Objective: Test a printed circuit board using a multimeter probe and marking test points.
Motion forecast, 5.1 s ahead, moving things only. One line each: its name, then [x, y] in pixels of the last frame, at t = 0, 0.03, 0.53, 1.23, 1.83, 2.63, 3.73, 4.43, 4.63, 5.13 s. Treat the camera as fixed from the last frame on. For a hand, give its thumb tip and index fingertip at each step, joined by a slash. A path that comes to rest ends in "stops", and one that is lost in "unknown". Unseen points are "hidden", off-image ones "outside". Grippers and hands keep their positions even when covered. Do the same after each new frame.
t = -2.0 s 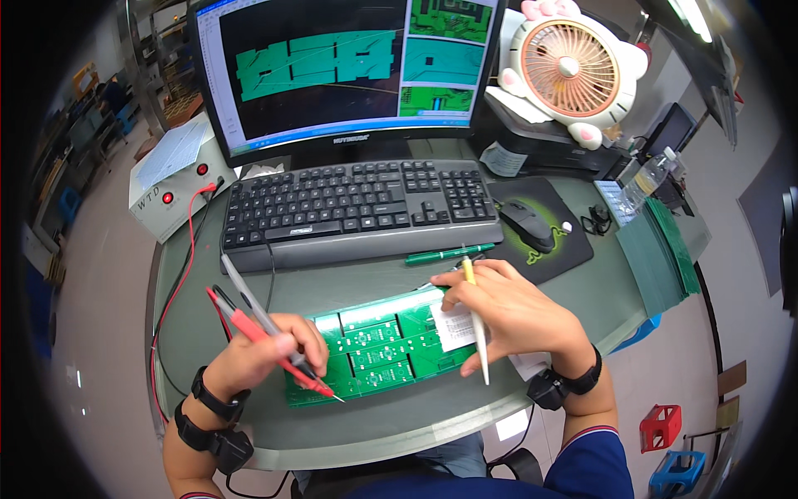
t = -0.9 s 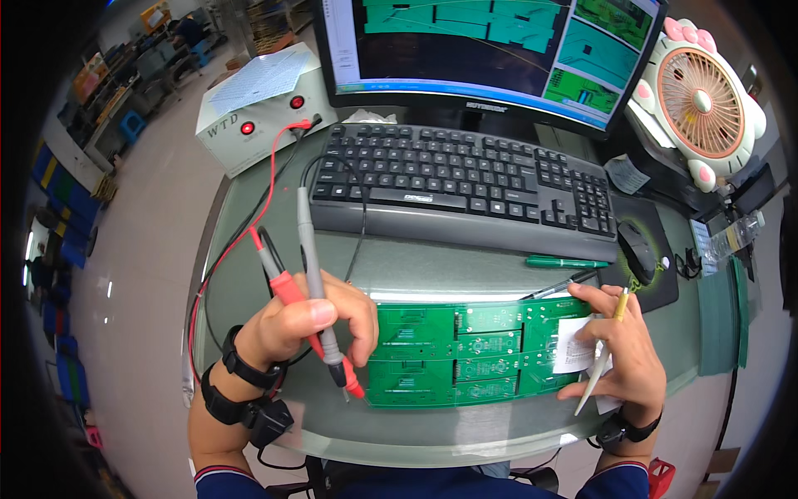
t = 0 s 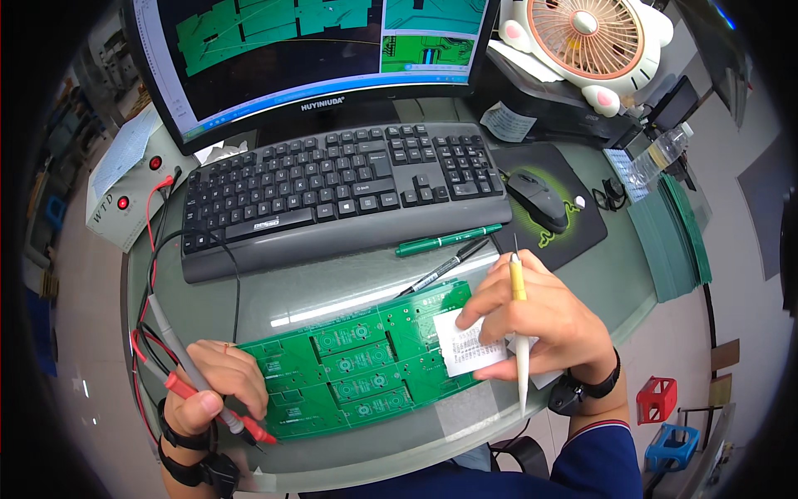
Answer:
green printed circuit board with paper label: [359, 366] [358, 366] [364, 364] [350, 374] [362, 369] [369, 370] [155, 228] [374, 372] stops
red and grey multimeter probes: [199, 389] [200, 390] [203, 386] [201, 395] [187, 368] [182, 374] [210, 407] [187, 365] stops
white and yellow pen-shaped knife: [521, 327] [518, 328] [516, 321] [530, 305] [525, 307] [525, 302] [382, 390] [479, 302] [481, 303] [497, 289]
left hand: [218, 399]/[252, 414] [218, 399]/[253, 414] [224, 396]/[253, 412] [227, 413]/[246, 420] [181, 363]/[228, 402] [182, 358]/[239, 403] [172, 321]/[237, 302] [187, 347]/[250, 359] [192, 356]/[259, 356] [192, 358]/[266, 353]
right hand: [483, 373]/[491, 341] [479, 367]/[490, 338] [468, 327]/[482, 315] [474, 347]/[505, 300] [476, 330]/[493, 303] [487, 315]/[506, 298] [268, 393]/[236, 333] [427, 340]/[431, 301] [430, 335]/[431, 298] [444, 293]/[446, 282]

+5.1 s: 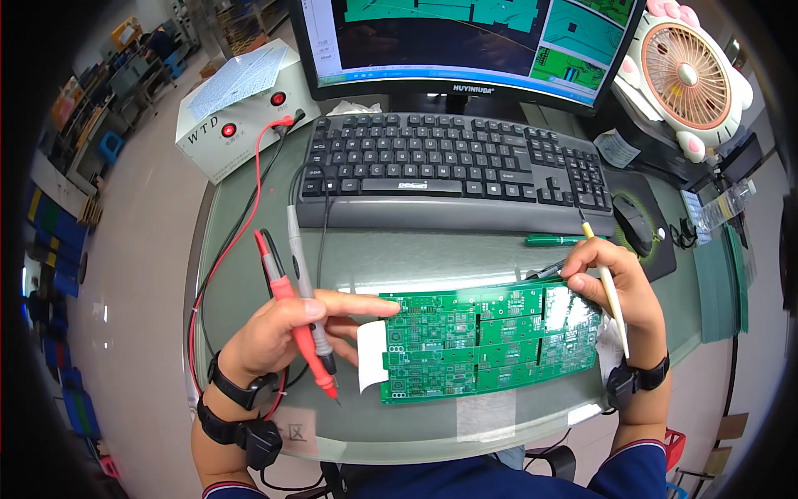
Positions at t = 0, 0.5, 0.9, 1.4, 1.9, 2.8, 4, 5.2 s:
green printed circuit board with paper label: [496, 342] [493, 341] [494, 342] [494, 341] [484, 356] [433, 390] [453, 372] [490, 356]
red and grey multimeter probes: [302, 314] [294, 311] [296, 311] [295, 311] [293, 309] [290, 388] [291, 328] [301, 297]
white and yellow pen-shaped knife: [610, 287] [612, 284] [615, 285] [611, 282] [610, 263] [477, 378] [500, 359] [605, 348]
black marker pen: [549, 271] [549, 271] [549, 271] [549, 271] [555, 265] [479, 304] [504, 332] [583, 345]
black marker cap: hidden hidden hidden hidden hidden [373, 376] [341, 291] [342, 282]
left hand: [320, 303]/[387, 312] [308, 294]/[375, 302] [310, 291]/[376, 300] [308, 291]/[372, 305] [313, 313]/[357, 335] [298, 398]/[372, 442] [299, 287]/[340, 364] [339, 316]/[344, 328]
right hand: [567, 283]/[568, 274] [572, 276]/[571, 269] [573, 276]/[572, 271] [573, 279]/[573, 269] [593, 262]/[596, 244] [398, 396]/[412, 353] [449, 353]/[459, 338] [564, 389]/[584, 345]

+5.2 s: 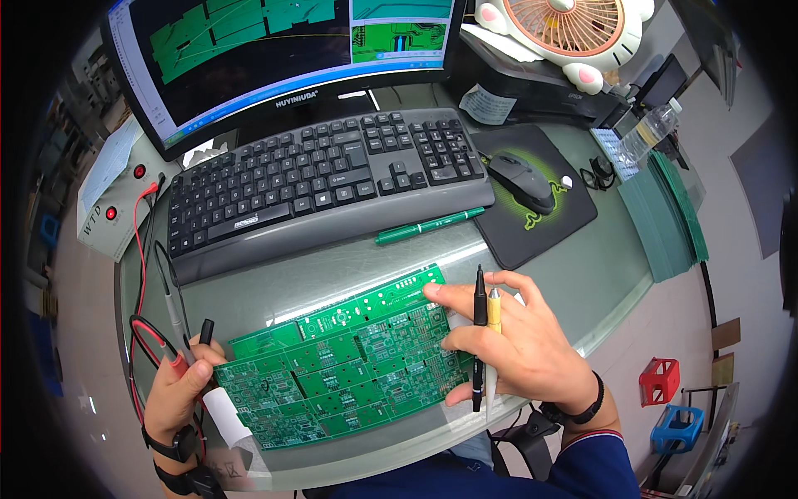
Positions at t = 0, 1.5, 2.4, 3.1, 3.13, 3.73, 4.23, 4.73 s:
green printed circuit board with paper label: [339, 380] [339, 382] [317, 385] [329, 384] [330, 383] [335, 377] stops
red and grey multimeter probes: [178, 353] [191, 363] [209, 349] [201, 352] [201, 350] [194, 353] [187, 357] [184, 356]
white and yellow pen-shaped knife: [493, 343] [543, 331] [336, 440] [419, 409] [423, 406] [536, 379] [527, 389] [499, 386]
black marker pen: [479, 337] [519, 319] [316, 421] [388, 383] [393, 381] [506, 349] [502, 367] [476, 369]
black marker cap: [207, 332] [201, 327] [198, 321] [195, 320] [194, 318] [199, 320] [193, 321] [188, 320]
left hand: [207, 364]/[226, 371] [224, 369]/[220, 373] [228, 364]/[232, 366] [226, 363]/[226, 367] [226, 363]/[226, 367] [222, 360]/[218, 369] [218, 360]/[214, 367] [216, 362]/[213, 370]
right hand: [450, 398]/[461, 345] [481, 334]/[498, 311] [286, 426]/[285, 423] [360, 388]/[374, 383] [362, 385]/[377, 380] [476, 347]/[495, 342] [465, 367]/[484, 364] [439, 366]/[460, 365]

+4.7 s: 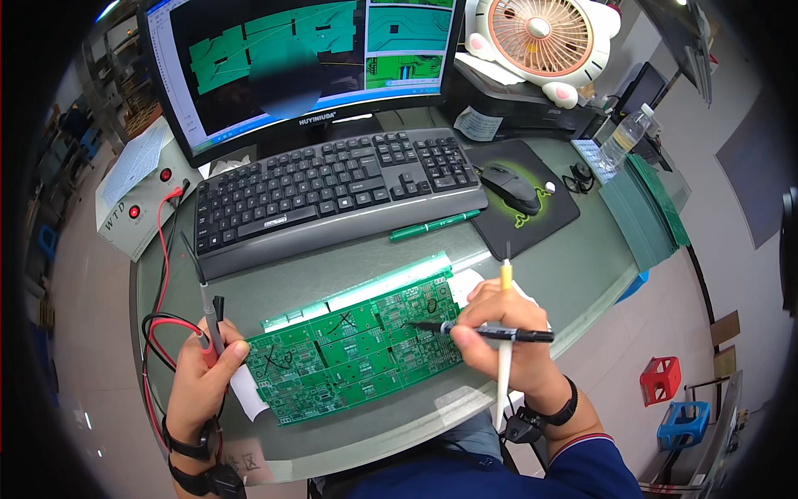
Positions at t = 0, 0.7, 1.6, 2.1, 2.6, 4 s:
green printed circuit board with paper label: [357, 353] [353, 355] [396, 345] [302, 350] [342, 336] [344, 331]
red and grey multimeter probes: [211, 342] [221, 340] [208, 335] [184, 313] [211, 326] [202, 330]
white and yellow pen-shaped knife: [505, 343] [445, 376] [400, 334] [367, 300] [427, 299] [486, 302]
black marker pen: [484, 332] [417, 373] [367, 308] [329, 254] [403, 266] [460, 277]
left hand: [244, 347]/[238, 356] [248, 347]/[243, 357] [238, 338]/[255, 345] [195, 298]/[240, 305] [242, 325]/[248, 329] [237, 328]/[238, 333]
right hand: [453, 330]/[471, 327] [392, 380]/[403, 371] [415, 277]/[384, 268] [312, 316]/[321, 294] [356, 292]/[356, 258] [431, 281]/[443, 273]

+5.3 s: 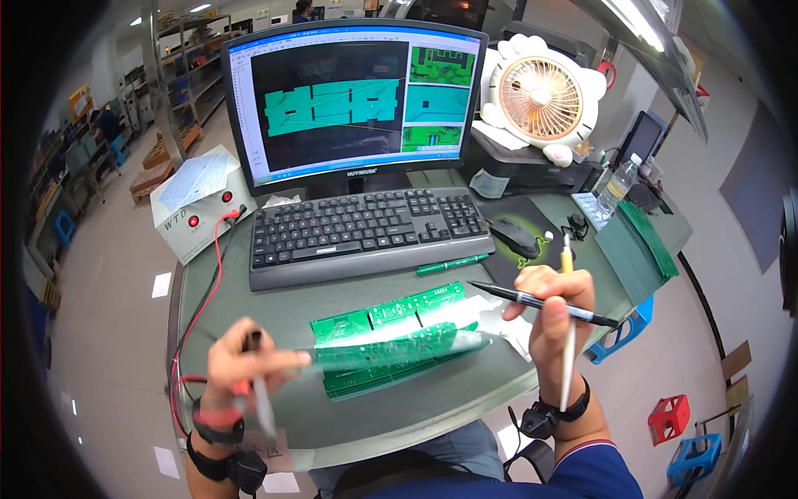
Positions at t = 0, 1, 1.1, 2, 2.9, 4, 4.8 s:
green printed circuit board with paper label: [399, 351] [387, 350] [386, 347] [381, 350] [384, 342] [392, 345] [391, 359]
red and grey multimeter probes: [253, 387] [270, 330] [268, 329] [263, 333] [255, 327] [263, 448] [235, 298]
white and yellow pen-shaped knife: [569, 327] [476, 336] [485, 333] [460, 352] [506, 298] [553, 328] [558, 261]
black marker pen: [544, 304] [458, 320] [465, 316] [447, 345] [497, 274] [540, 331] [543, 231]
black marker cap: [253, 341] [281, 307] [279, 306] [269, 301] [264, 299] [241, 403] hidden
left hand: [291, 369]/[302, 358] [299, 322]/[299, 335] [298, 321]/[298, 333] [292, 323]/[292, 333] [283, 318]/[287, 334] [284, 400]/[301, 389] [265, 292]/[278, 316]
right hand: [545, 304]/[540, 289] [425, 325]/[437, 320] [433, 320]/[444, 316] [421, 342]/[431, 336] [472, 278]/[463, 260] [501, 332]/[508, 324] [528, 218]/[508, 225]

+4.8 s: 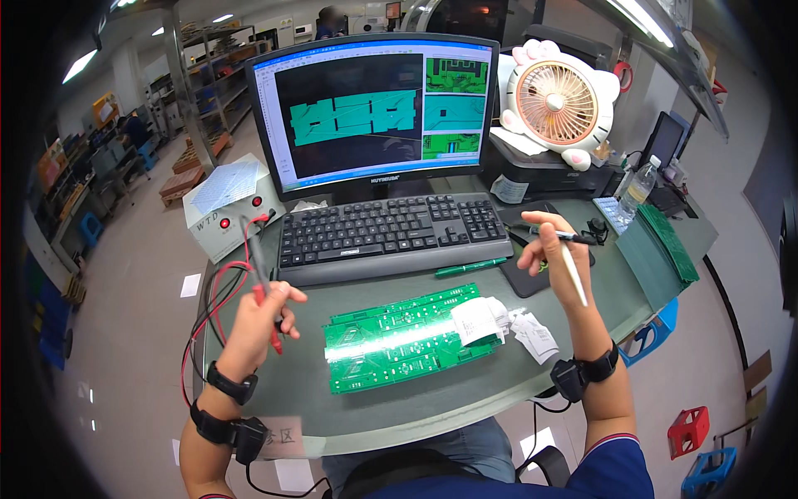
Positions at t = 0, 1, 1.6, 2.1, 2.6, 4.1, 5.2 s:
red and grey multimeter probes: [263, 293] [304, 344] [367, 379] [373, 378] [375, 380] [347, 367] [315, 371]
white and yellow pen-shaped knife: [570, 264] [416, 318] [502, 329] [542, 299] [533, 327] [492, 333] [410, 340]
black marker pen: [556, 235] [389, 288] [490, 280] stops
left hand: [291, 288]/[302, 312] [319, 348]/[326, 393] [387, 385]/[418, 398] [392, 378]/[418, 394] [397, 381]/[425, 394] [365, 368]/[395, 394] [332, 370]/[353, 403]
right hand: [540, 222]/[523, 229] [360, 300]/[373, 304] [491, 342]/[471, 323] [511, 300]/[511, 289] [506, 323]/[489, 321] [458, 338]/[456, 325] [380, 344]/[390, 336]

